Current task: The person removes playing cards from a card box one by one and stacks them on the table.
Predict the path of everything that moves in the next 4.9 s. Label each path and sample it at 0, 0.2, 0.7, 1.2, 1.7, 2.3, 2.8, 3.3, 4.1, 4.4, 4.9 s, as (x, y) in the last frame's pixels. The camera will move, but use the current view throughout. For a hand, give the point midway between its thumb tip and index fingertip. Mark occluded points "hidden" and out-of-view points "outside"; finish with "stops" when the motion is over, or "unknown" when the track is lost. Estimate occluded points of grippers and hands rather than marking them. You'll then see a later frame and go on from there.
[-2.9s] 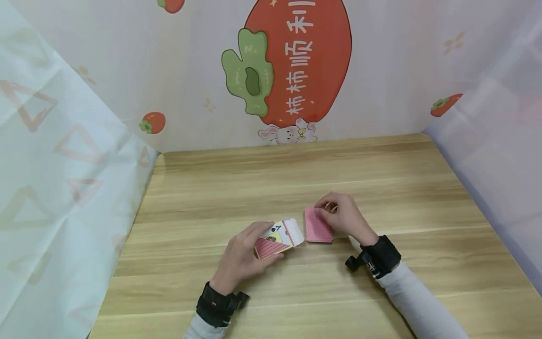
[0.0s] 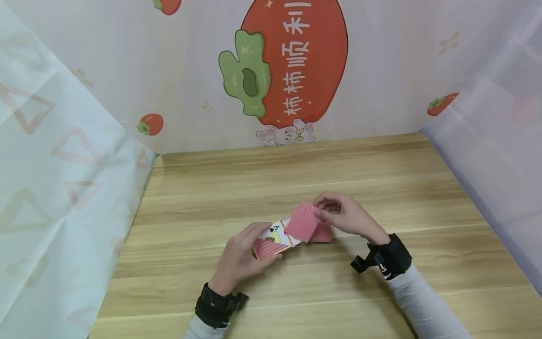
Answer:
red-backed playing card: (302, 222) (310, 219) (317, 221) (316, 223) (314, 218) stops
red-backed playing card: hidden hidden hidden hidden hidden hidden hidden (291, 234) (293, 231) (299, 225) (310, 216)
right hand: (310, 212) (315, 207) (319, 209) (316, 211) (315, 211) (303, 216) (287, 237) (288, 239) (293, 226) (302, 216) (313, 204)

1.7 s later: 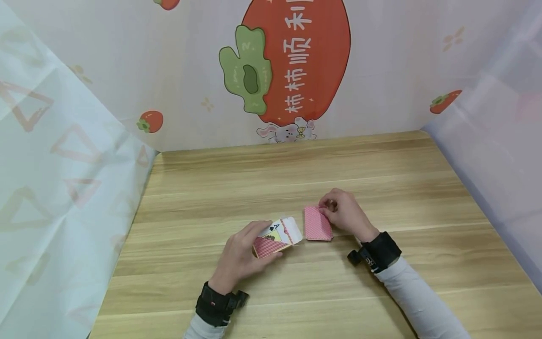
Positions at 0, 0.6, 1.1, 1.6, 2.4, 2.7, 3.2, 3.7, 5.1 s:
red-backed playing card: hidden hidden hidden (294, 235) (295, 232) (303, 226) (316, 217) (321, 221) (317, 222)
right hand: (317, 210) (304, 215) (288, 236) (289, 238) (295, 226) (303, 215) (315, 203) (317, 206) (314, 210)

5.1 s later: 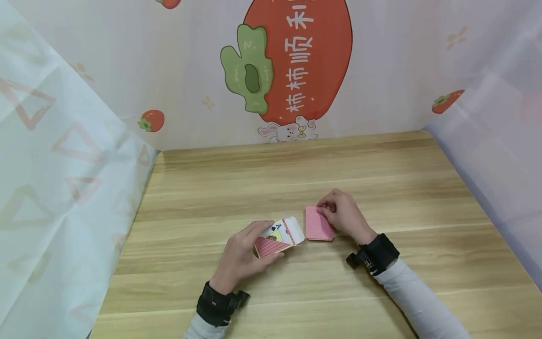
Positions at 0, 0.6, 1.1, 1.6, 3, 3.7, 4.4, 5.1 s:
red-backed playing card: hidden hidden hidden hidden (296, 233) (299, 229) (318, 218) (322, 220)
right hand: (315, 210) (314, 210) (304, 214) (290, 234) (292, 236) (301, 223) (316, 205) (317, 207)

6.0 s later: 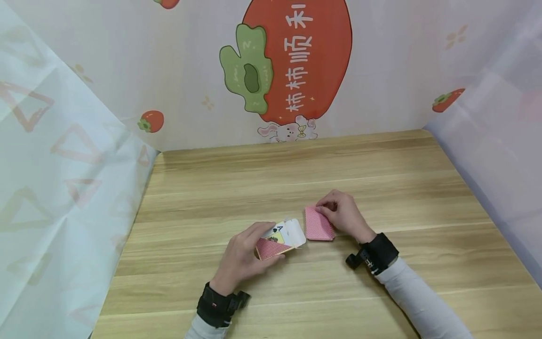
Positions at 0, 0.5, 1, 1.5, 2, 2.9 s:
playing card box: (278, 239) (278, 239) (278, 241) (283, 248) (289, 244) (286, 222)
left hand: (275, 242) (276, 242) (276, 243) (282, 249) (281, 240) (283, 221)
right hand: (314, 209) (314, 210) (314, 209) (292, 233) (295, 234) (306, 217)

